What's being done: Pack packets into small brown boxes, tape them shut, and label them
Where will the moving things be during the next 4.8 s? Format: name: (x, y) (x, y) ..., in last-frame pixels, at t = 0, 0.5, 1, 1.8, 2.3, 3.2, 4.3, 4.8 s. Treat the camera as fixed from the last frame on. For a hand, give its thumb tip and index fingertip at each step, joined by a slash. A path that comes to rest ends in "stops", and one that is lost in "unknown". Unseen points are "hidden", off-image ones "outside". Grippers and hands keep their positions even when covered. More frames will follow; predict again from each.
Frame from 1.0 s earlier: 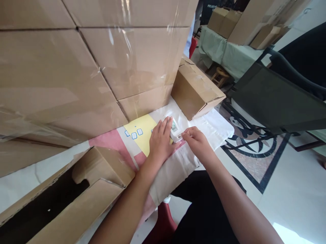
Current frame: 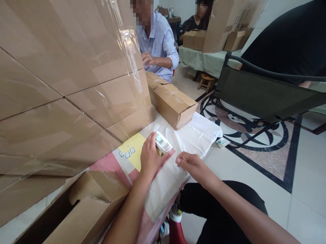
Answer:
strip of clear tape: hidden hidden hidden (177, 161) (176, 162) (173, 153) (180, 151) (177, 159)
left hand: (170, 151)/(156, 133) (174, 151)/(158, 133) (172, 154)/(173, 150) (173, 153)/(174, 151) (172, 154)/(174, 151) (171, 152)/(152, 133) (174, 157)/(157, 134) (173, 158)/(158, 135)
right hand: (177, 159)/(188, 167) (177, 163)/(184, 170) (179, 170)/(185, 171) (181, 170)/(188, 171) (179, 170)/(188, 171) (176, 152)/(186, 160) (185, 147)/(193, 155) (178, 166)/(196, 176)

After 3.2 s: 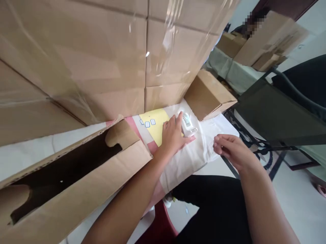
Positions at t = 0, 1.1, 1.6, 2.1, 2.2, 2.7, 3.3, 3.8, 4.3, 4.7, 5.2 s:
white tape dispenser: (187, 124) (190, 129) (188, 131) (186, 130) stops
strip of clear tape: (206, 138) (215, 137) (210, 144) (208, 148) (206, 148) (203, 149) stops
left hand: (193, 137)/(182, 113) (194, 144)/(188, 115) (191, 145)/(186, 117) (191, 144)/(188, 118) (191, 144)/(188, 118) (191, 144)/(188, 118) (193, 144)/(188, 118) (195, 143)/(188, 118) (192, 143)/(187, 119) stops
right hand: (213, 136)/(219, 148) (226, 134)/(232, 144) (214, 150)/(228, 165) (213, 152)/(220, 166) (211, 154)/(222, 166) (204, 158)/(213, 167) (203, 139)/(204, 137) (197, 137)/(203, 138) (197, 140)/(199, 146) (197, 140)/(195, 142) (197, 140)/(195, 142)

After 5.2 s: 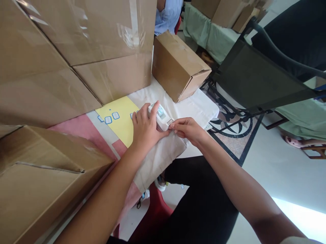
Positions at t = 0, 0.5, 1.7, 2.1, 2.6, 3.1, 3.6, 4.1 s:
small long brown cardboard box: (43, 180) (43, 180) (43, 180) (43, 180) (43, 180) (38, 201) (67, 173) (85, 178)
white tape dispenser: (161, 117) (161, 117) (162, 118) (156, 114) (163, 110) stops
left hand: (169, 129)/(157, 103) (168, 128)/(160, 103) (169, 128)/(159, 102) (165, 127)/(161, 105) (160, 199)/(163, 177) unknown
right hand: (170, 126)/(170, 128) (171, 125)/(170, 128) (169, 131)/(171, 134) (165, 116)/(164, 121) unknown

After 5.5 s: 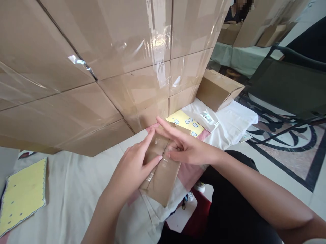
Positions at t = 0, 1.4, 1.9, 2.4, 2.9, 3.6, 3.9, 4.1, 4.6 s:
small long brown cardboard box: (161, 165) (177, 158) (181, 157) (182, 157) (183, 158) (181, 163) (181, 166) (181, 168) (182, 171)
strip of clear tape: (167, 155) (175, 142) (156, 147) (161, 142) (169, 138) (174, 140) (175, 141) (175, 143) (179, 144)
left hand: (158, 154)/(155, 129) (174, 165)/(179, 167) (174, 168)/(180, 164) (175, 168)/(181, 166) (176, 167)/(176, 167) (175, 163)/(167, 160) (176, 163)/(167, 158) (177, 163)/(168, 147) (178, 164)/(170, 143)
right hand: (169, 157)/(156, 117) (180, 140)/(179, 96) (157, 149)/(127, 111) (168, 144)/(146, 113) (174, 140)/(152, 111) (179, 141)/(155, 112) (182, 145)/(158, 113) (185, 148)/(161, 114) (189, 150)/(173, 116)

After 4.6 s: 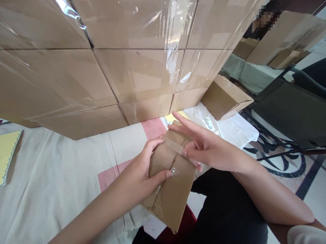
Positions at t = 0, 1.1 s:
right hand: (185, 154)/(174, 112) (199, 158)/(181, 147)

